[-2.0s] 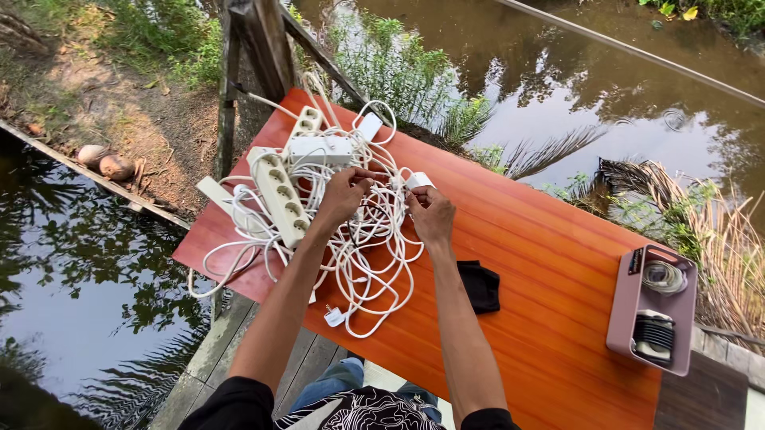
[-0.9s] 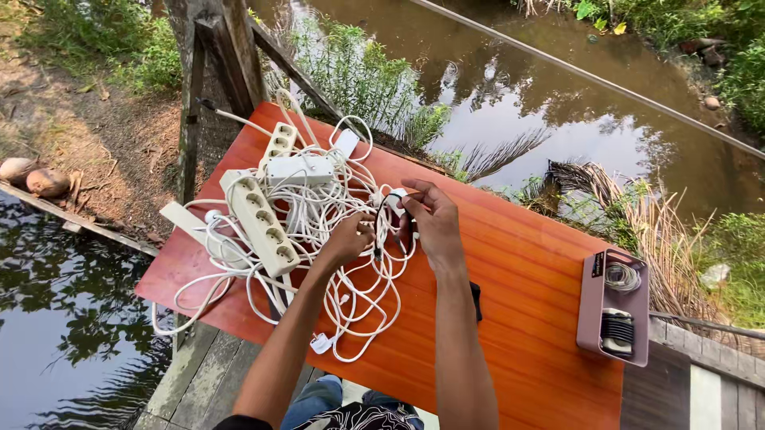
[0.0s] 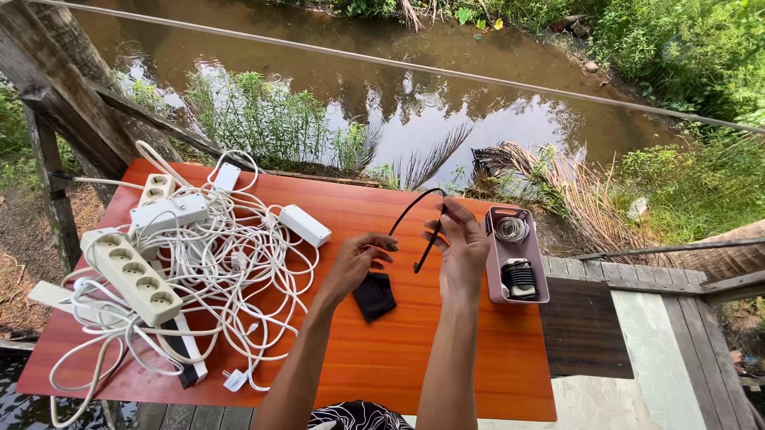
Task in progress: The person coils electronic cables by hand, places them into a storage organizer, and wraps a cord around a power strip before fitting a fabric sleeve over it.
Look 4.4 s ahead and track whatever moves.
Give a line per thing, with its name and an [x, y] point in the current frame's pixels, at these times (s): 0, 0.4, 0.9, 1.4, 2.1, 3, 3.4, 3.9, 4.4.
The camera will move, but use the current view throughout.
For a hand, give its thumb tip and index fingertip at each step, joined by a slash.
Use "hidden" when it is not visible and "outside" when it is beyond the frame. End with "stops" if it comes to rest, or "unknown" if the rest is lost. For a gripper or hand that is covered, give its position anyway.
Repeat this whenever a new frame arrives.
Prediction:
short black USB cable: [427, 215] [422, 225] [396, 244] [417, 250] [410, 251] [425, 242] [423, 237] stops
left hand: [377, 246]/[396, 239] [415, 248]/[414, 249] [381, 208]/[380, 217] [403, 239]/[404, 211] [383, 222]/[384, 211] [411, 256]/[423, 239] [421, 254]/[425, 239] [406, 242]/[413, 233] [401, 237]/[410, 236]
right hand: [447, 218]/[446, 203] [435, 225]/[435, 209] [408, 241]/[401, 227] [434, 232]/[426, 221] [424, 241]/[414, 228] [445, 217]/[438, 208] [444, 222]/[434, 207] [444, 222]/[442, 206] [446, 219]/[441, 215]

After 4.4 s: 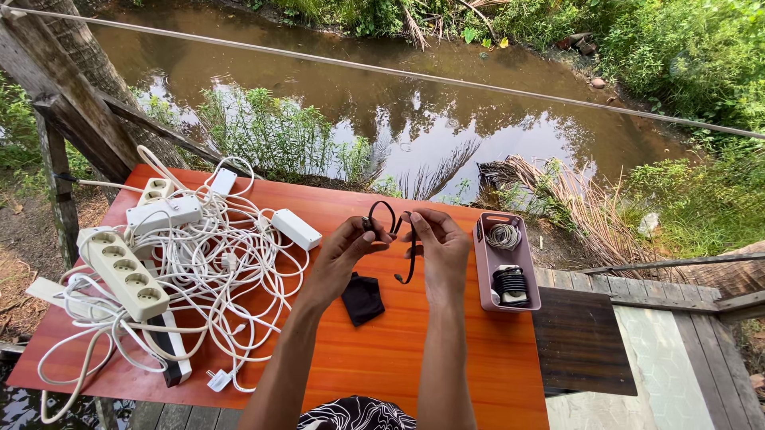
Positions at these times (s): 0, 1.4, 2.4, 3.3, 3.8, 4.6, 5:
short black USB cable: [393, 232] [378, 223] [353, 210] [380, 232] [378, 241] [365, 229] [342, 210]
left hand: [370, 232]/[380, 231] [378, 236]/[384, 230] [328, 200]/[344, 199] [358, 217]/[374, 207] [365, 220]/[377, 211] [346, 214]/[348, 208] [318, 206]/[317, 200]
right hand: [416, 215]/[413, 212] [390, 224]/[393, 217] [388, 241]/[387, 233] [395, 226]/[397, 209] [386, 235]/[384, 220] [388, 229]/[389, 215] [387, 242]/[388, 228]

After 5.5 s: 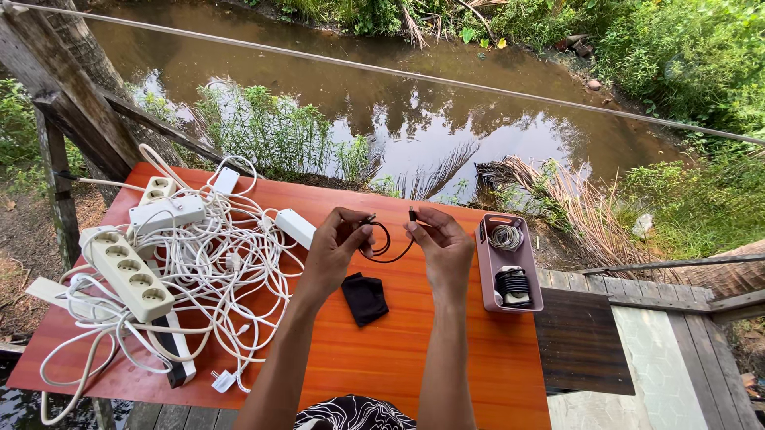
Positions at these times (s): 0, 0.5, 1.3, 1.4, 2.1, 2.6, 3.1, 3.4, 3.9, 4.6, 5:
short black USB cable: [380, 241] [376, 250] [376, 248] [376, 249] [374, 261] [363, 256] [375, 257] [397, 270] [468, 259] [496, 229] [491, 228]
left hand: [368, 225]/[369, 221] [377, 234]/[382, 233] [368, 233]/[375, 232] [369, 234]/[375, 235] [376, 263]/[363, 240] [369, 249]/[357, 224] [370, 247]/[370, 247] [403, 253]/[402, 254] [463, 254]/[465, 250] [490, 237]/[489, 229] [487, 238]/[487, 230]
right hand: [413, 224]/[419, 208] [388, 238]/[392, 224] [401, 231]/[404, 212] [402, 230]/[406, 211] [386, 252]/[383, 247] [380, 249]/[372, 238] [365, 271]/[375, 246] [407, 263]/[409, 249] [479, 256]/[481, 248] [503, 232]/[504, 222] [495, 232]/[495, 220]

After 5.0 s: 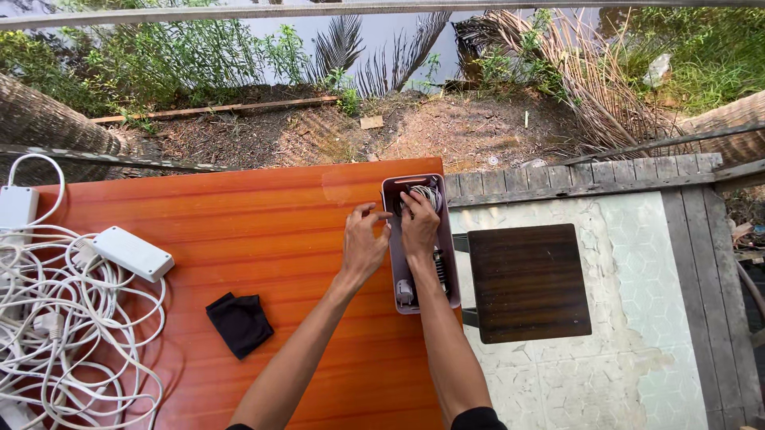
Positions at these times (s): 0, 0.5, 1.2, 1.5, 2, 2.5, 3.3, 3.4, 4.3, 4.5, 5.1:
short black USB cable: [400, 203] [386, 196] [392, 198] [393, 197] hidden hidden hidden hidden hidden hidden hidden
thin white USB cable: hidden hidden hidden hidden hidden hidden hidden hidden [80, 328] [12, 348] outside
left hand: [388, 228]/[388, 216] [389, 201]/[389, 193] [391, 202]/[391, 199] [386, 196]/[385, 196] [405, 221]/[381, 191] [398, 222]/[379, 194] [272, 226]/[278, 221] [227, 236]/[234, 229] outside outside outside
right hand: [406, 207]/[405, 192] [396, 200]/[396, 189] [400, 214]/[393, 205] [413, 201]/[384, 199] [415, 205]/[402, 205] [423, 210]/[413, 206] [319, 229]/[308, 226] [272, 236]/[262, 235] [65, 344]/[75, 321] outside/[21, 327] outside

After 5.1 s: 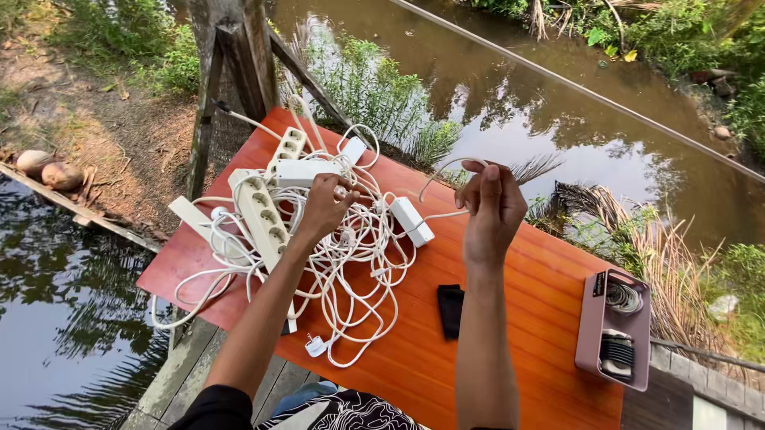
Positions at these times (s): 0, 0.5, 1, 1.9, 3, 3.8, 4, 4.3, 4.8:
thin white USB cable: [447, 191] [527, 234] [503, 228] [455, 238] [453, 226] [467, 238] [458, 230] [452, 218] [463, 230]
left hand: [357, 195]/[348, 187] [433, 253]/[432, 241] [437, 255]/[439, 253] [450, 242]/[452, 218] [404, 213]/[405, 209] [411, 227]/[413, 222] [430, 229]/[432, 216] [444, 204]/[452, 198] [453, 231]/[458, 224]
right hand: [494, 169]/[468, 169] [575, 204]/[574, 179] [581, 244]/[575, 222] [463, 225]/[456, 220] [489, 224]/[480, 218] [503, 230]/[505, 222] [493, 227]/[498, 220] [467, 231]/[476, 218] [455, 237]/[459, 221]

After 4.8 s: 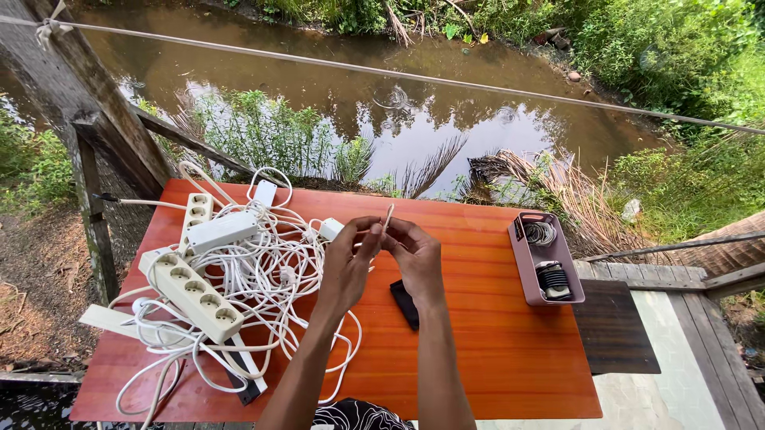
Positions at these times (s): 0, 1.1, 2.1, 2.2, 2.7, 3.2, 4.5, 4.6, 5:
thin white USB cable: [387, 225] [386, 232] [361, 251] [359, 251] [349, 250] [375, 240] [375, 259] [371, 258] [366, 256]
left hand: [378, 229]/[381, 221] [330, 232]/[344, 221] [344, 225]/[361, 225] [332, 224]/[348, 222] [294, 213]/[315, 211] [314, 220]/[332, 228] [371, 299]/[379, 277] [359, 282]/[373, 274] [364, 292]/[364, 266]
right hand: [382, 234]/[381, 218] [406, 224]/[396, 221] [355, 242]/[350, 232] [358, 253]/[349, 235] [367, 260]/[367, 263] [411, 225]/[411, 233] [394, 233]/[382, 238] [395, 229]/[382, 233] [381, 231]/[371, 231]

